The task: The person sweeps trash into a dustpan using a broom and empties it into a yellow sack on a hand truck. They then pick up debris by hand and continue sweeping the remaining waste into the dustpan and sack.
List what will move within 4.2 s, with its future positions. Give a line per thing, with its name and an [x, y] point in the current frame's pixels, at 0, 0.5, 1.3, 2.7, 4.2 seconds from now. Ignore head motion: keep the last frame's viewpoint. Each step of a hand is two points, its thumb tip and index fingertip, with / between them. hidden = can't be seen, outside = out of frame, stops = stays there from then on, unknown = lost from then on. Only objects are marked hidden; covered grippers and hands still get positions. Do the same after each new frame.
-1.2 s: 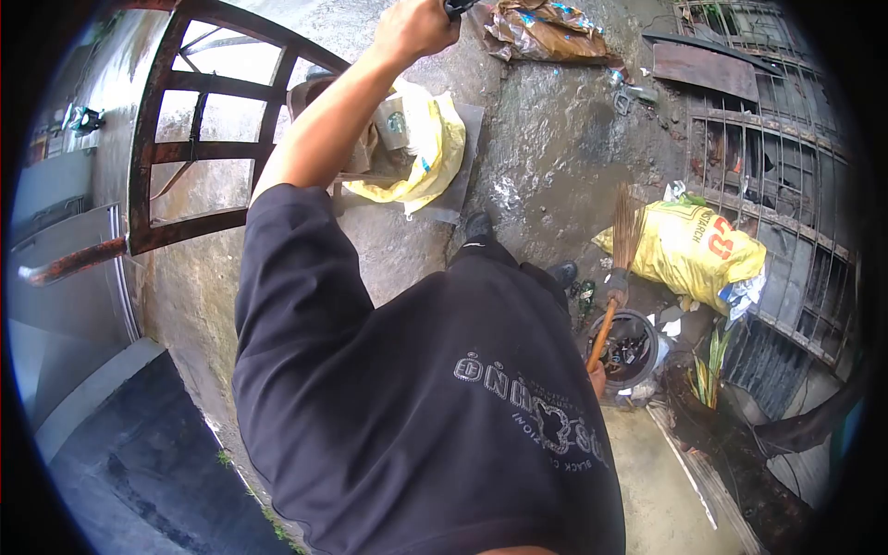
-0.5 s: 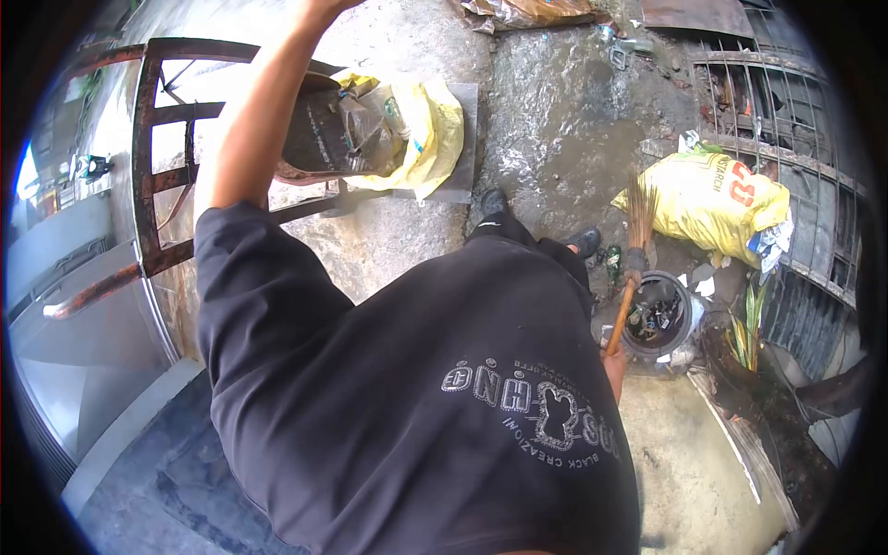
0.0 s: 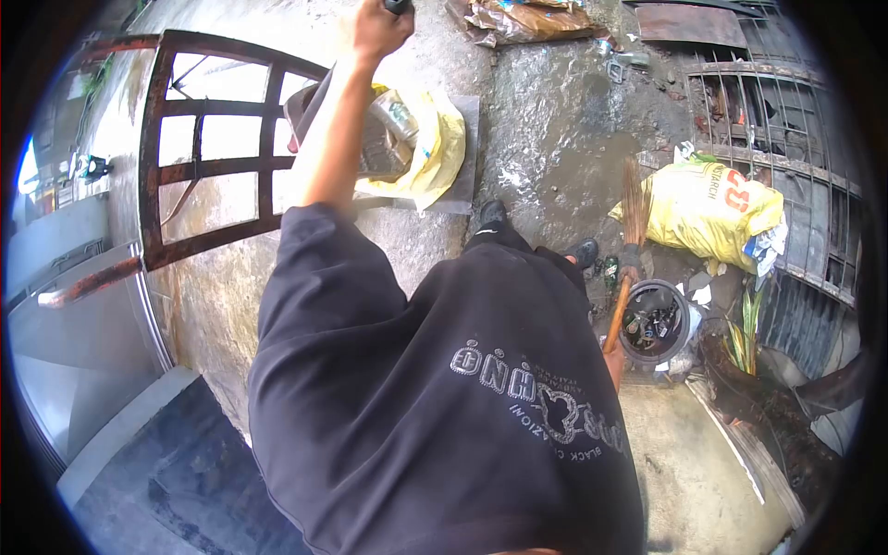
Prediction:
dark long-handled dustpan: [314, 114] [284, 137] [313, 131] [606, 100] outside
wooden-handled stick broom: [626, 280] [633, 272] [638, 264] [650, 259] [682, 126]
left hand: [404, 3]/[395, 2] outside [95, 144]/[112, 135] outside outside
right hand: [600, 347]/[607, 340] [605, 340]/[614, 335] [617, 334]/[623, 325] [620, 319]/[627, 313] [652, 121]/[648, 127]

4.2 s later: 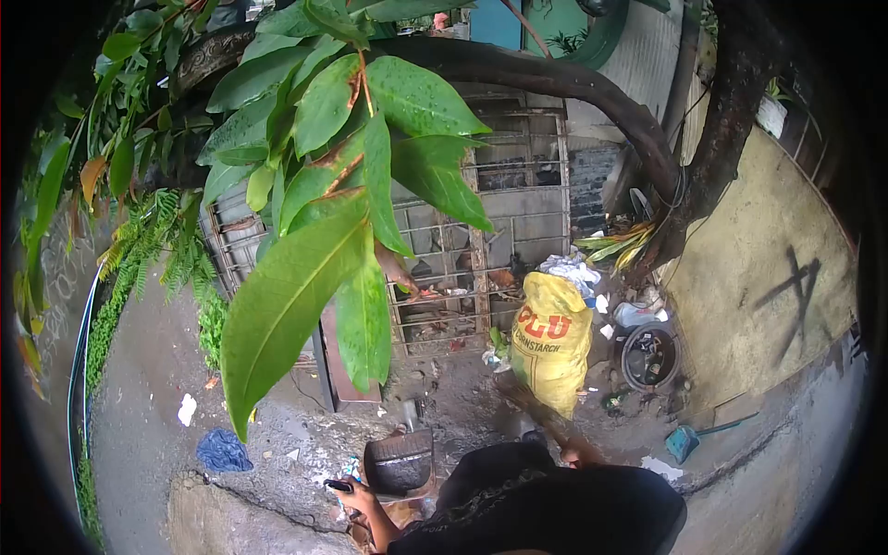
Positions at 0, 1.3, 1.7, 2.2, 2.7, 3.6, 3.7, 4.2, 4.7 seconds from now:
dark long-handled dustpan: [397, 465] [470, 436] [491, 421] [504, 426] [493, 433] [464, 404] [468, 395] [473, 384] [563, 372]
wooden-handled stick broom: [549, 422] [634, 447] [631, 436] [644, 429] [643, 447] [624, 456] [620, 459] [642, 498] [613, 406]
left hand: [345, 474]/[345, 478] [421, 428]/[412, 432] [440, 423]/[436, 424] [454, 436]/[451, 440] [439, 445]/[435, 447] [431, 386]/[428, 386] [437, 373]/[436, 371] [463, 379]/[446, 372] [603, 382]/[601, 342]
right hand: [562, 454]/[565, 454] [632, 490]/[635, 488] [638, 472]/[639, 471] [654, 458]/[655, 456] [655, 478]/[656, 475] [646, 476]/[642, 466] [643, 481]/[640, 471] [628, 481]/[627, 475] [560, 417]/[562, 413]

